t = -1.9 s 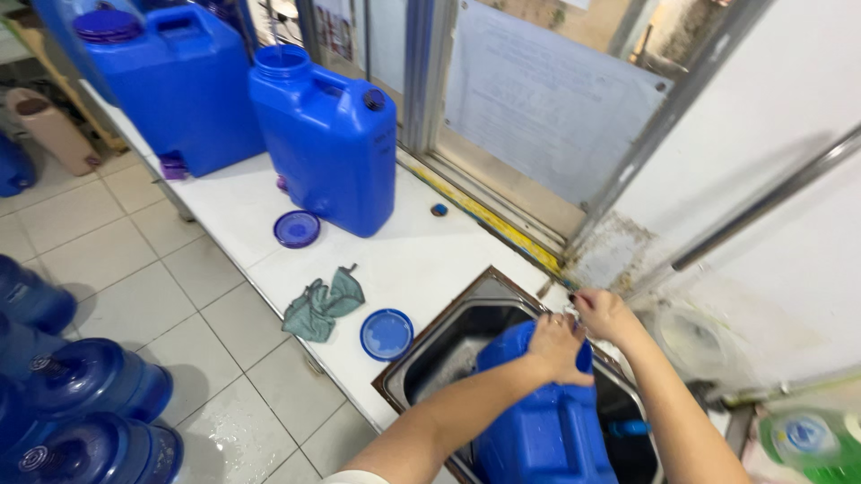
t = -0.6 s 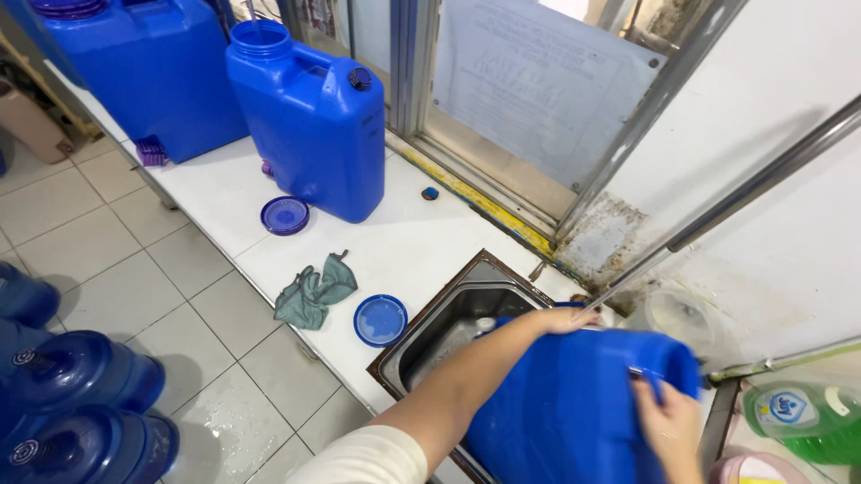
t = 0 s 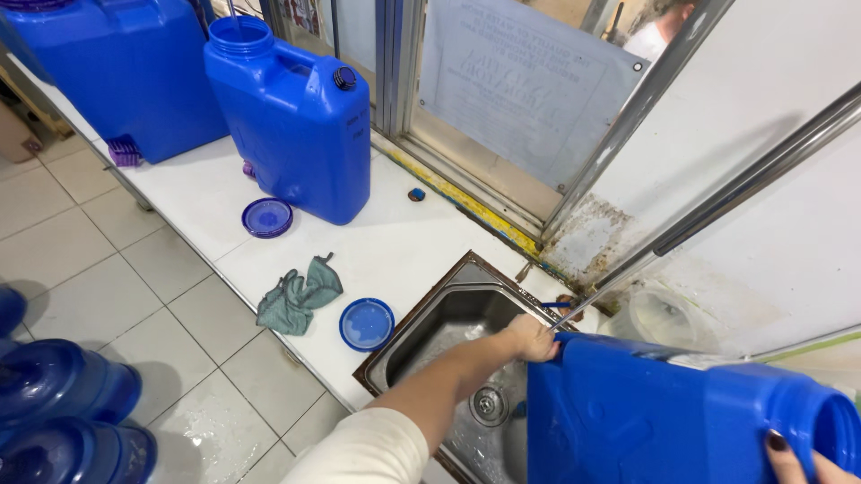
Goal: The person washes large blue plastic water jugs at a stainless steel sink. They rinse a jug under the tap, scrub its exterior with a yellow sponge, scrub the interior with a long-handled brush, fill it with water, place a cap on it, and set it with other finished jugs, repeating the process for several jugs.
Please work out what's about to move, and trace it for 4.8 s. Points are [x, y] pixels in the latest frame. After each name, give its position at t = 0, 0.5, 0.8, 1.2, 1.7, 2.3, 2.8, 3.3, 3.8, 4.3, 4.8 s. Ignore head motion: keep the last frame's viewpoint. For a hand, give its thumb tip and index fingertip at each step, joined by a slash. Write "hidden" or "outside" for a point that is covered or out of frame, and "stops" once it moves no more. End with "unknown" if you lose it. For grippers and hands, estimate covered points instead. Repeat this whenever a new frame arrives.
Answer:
blue plastic jug with white label and teal spout cap: [679, 419] [669, 409] [662, 441] [655, 446] [641, 436] [668, 442] [655, 410] [535, 396] [527, 374] [535, 332] [537, 370]
blue tap lever: [556, 305] [556, 305] [556, 305] [556, 305] [556, 305] [556, 305] [556, 305] [556, 305] [558, 269] [573, 272] [583, 290]
left hand: [563, 343]/[555, 331] [557, 332]/[546, 326] [567, 323]/[557, 321] [538, 303]/[536, 305] [549, 323]/[539, 317] [550, 326]/[547, 317] [563, 315]/[557, 321] [514, 293]/[523, 304] [502, 275]/[511, 283] [525, 267]/[531, 270] [575, 397]/[615, 393]
right hand: [754, 431]/[761, 428] [757, 434]/[760, 429] [741, 440]/[747, 463] [743, 427]/[762, 467] [712, 424]/[730, 461] [750, 442]/[762, 477] [753, 420]/[750, 413] [542, 338]/[550, 343] [543, 257]/[541, 263] [579, 261]/[575, 256] [664, 373]/[658, 358]

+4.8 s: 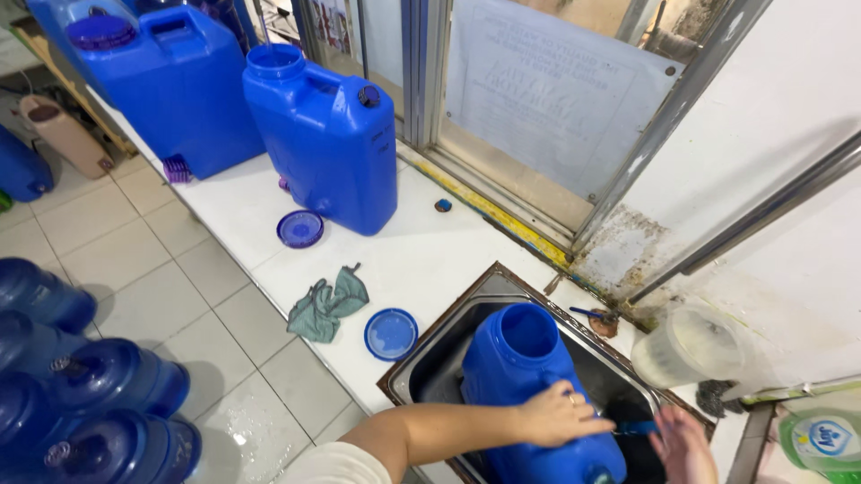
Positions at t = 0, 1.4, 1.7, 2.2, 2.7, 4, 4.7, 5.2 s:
blue plastic jug with white label and teal spout cap: [535, 397] [670, 443] [669, 427] [582, 383] [613, 460] [631, 455] [649, 479] outside
left hand: [575, 429]/[618, 429] [564, 377]/[569, 342] [536, 378]/[545, 347] [514, 295]/[524, 280] [594, 349]/[611, 341] [555, 368]/[568, 340] [573, 401]/[586, 371] [486, 413]/[481, 365]
right hand: [678, 410]/[674, 392] outside outside [664, 468]/[647, 452] outside outside outside outside

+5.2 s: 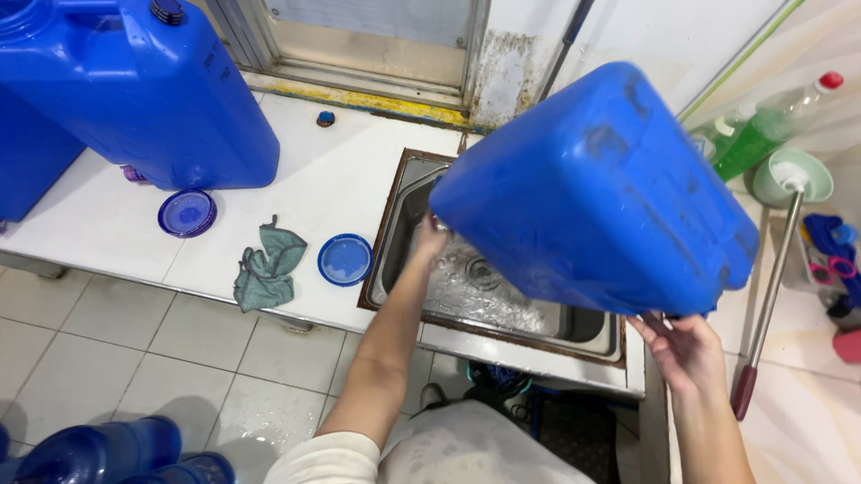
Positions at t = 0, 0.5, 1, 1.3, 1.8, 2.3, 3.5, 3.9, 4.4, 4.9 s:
blue plastic jug with white label and teal spout cap: [599, 199] [571, 215] [522, 133] [454, 116] [381, 110] [341, 125] stops
blue plastic jug with purple spigot: [141, 94] [141, 94] [141, 94] [141, 94] [141, 94] [141, 94] [164, 101] [137, 90] [116, 47] [120, 63]
purple-blue screw cap with printed seal: [187, 212] [187, 212] [187, 212] [187, 212] [187, 212] [187, 212] [187, 212] [187, 212] [187, 212] [215, 234]
orange valve lever: hidden hidden hidden hidden hidden [20, 23] [204, 94] hidden hidden hidden
left hand: [457, 227]/[435, 198] [489, 226]/[481, 212] [397, 30]/[392, 11] [420, 18]/outside [416, 40]/[428, 36] [10, 23]/[5, 13] [166, 121]/[194, 125] [133, 157]/[159, 150] [107, 122]/[144, 122] [121, 168]/[128, 168]
right hand: [677, 322]/[669, 298] [672, 305]/[662, 271] [550, 277]/[540, 262] [431, 265]/[415, 253] [291, 171]/[292, 159] [139, 33]/outside [148, 36]/[148, 36] [96, 16]/[92, 22] outside [234, 220]/[248, 209]

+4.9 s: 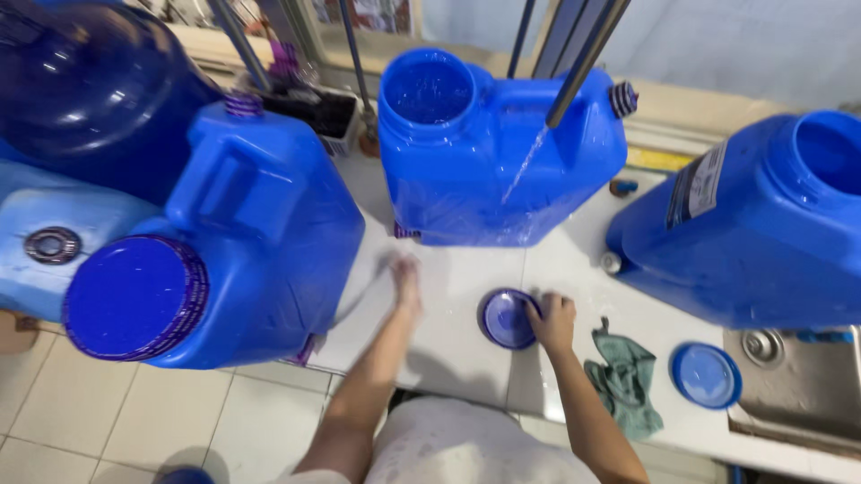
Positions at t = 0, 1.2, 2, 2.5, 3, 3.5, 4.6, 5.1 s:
blue plastic jug with purple spigot: [495, 155] [495, 155] [495, 155] [495, 155] [512, 170] [511, 181] [409, 245] [407, 294]
purple-blue screw cap with printed seal: [509, 319] [481, 260] [416, 82] [435, 93] [437, 117] [437, 155] [365, 288] [343, 325]
left hand: [399, 246]/[394, 241] [410, 69]/[392, 23] [358, 18]/[380, 11] [428, 48]/[443, 35] [493, 136]/[472, 73] [498, 163]/[460, 102] [425, 300]/[391, 239] [416, 333]/[402, 293]
right hand: [526, 301]/[543, 291] [477, 291]/[493, 205] [386, 110]/[400, 32] [402, 171]/[423, 73] [481, 227]/[526, 228] [507, 240]/[535, 224] [488, 189]/[470, 170] [860, 190]/outside

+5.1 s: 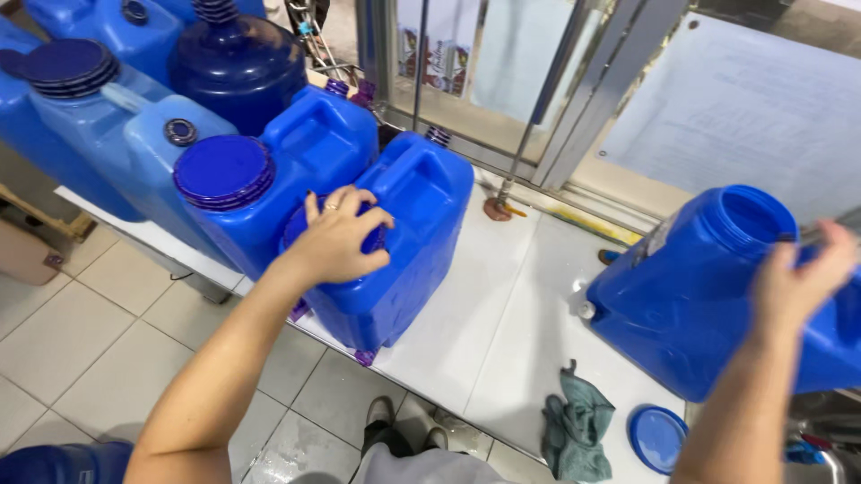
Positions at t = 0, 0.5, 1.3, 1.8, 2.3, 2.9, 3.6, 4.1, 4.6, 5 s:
blue plastic jug with white label and teal spout cap: [713, 296] [684, 285] [569, 248] [587, 251] stops
green cloth rag: [577, 426] [577, 426] [577, 426] [577, 426] [577, 426] [577, 426] [577, 426] [595, 441] [478, 399] [462, 351]
left hand: [387, 260]/[385, 226] [364, 278]/[373, 222] [432, 204]/[418, 148] [396, 156]/[391, 102] [395, 163]/[389, 132] [400, 166]/[395, 135] [396, 154]/[393, 138] [414, 174]/[417, 120] [462, 333]/[472, 293] [463, 403]/[473, 378]
right hand: [765, 246]/[790, 220] [790, 235]/[790, 244] [612, 181]/[620, 181] [643, 202]/[616, 201] [566, 235]/[554, 245] [585, 256]/[574, 262] [604, 233]/[593, 226] [611, 444]/[615, 420] [457, 424]/[443, 405] [438, 366]/[437, 339]

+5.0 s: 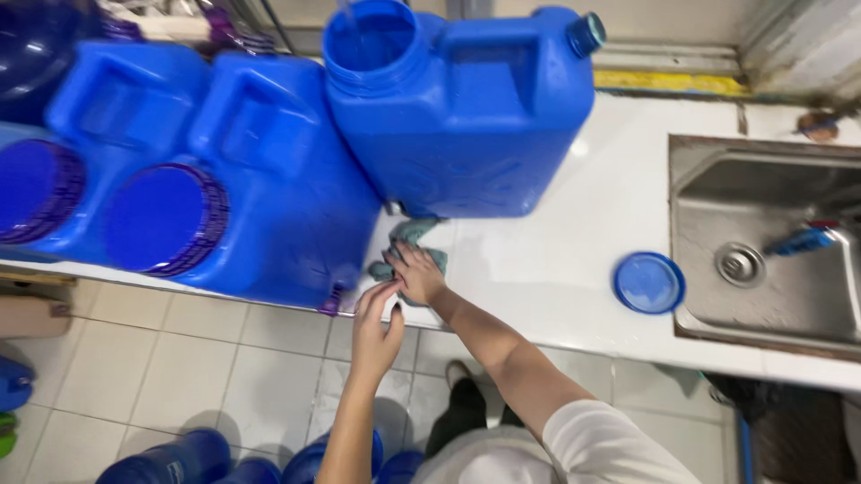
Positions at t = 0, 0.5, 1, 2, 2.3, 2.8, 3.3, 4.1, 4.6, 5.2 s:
blue screw cap with pale liner: [648, 282] [650, 285] [695, 107] [609, 153] [591, 187] [471, 219] [493, 184] [414, 201] [201, 230] [176, 238]
green cloth rag: [410, 255] [504, 279] [637, 241] [619, 239] [495, 248] [404, 243] [528, 269] [416, 290] [601, 230] [567, 212]
left hand: [400, 308]/[401, 281] [627, 320]/[658, 299] [667, 109]/[675, 100] [580, 164]/[584, 155] [559, 191]/[566, 178] [441, 239]/[449, 220] [449, 202]/[465, 181] [380, 231]/[389, 208] [234, 277]/[236, 244] [284, 265]/[262, 244]
right hand: [391, 279]/[380, 253] [510, 301]/[503, 273] [629, 252]/[621, 231] [614, 246]/[608, 235] [493, 240]/[488, 229] [402, 270]/[392, 250] [550, 293]/[535, 281] [392, 309]/[385, 283] [605, 236]/[619, 219] [554, 227]/[547, 204]

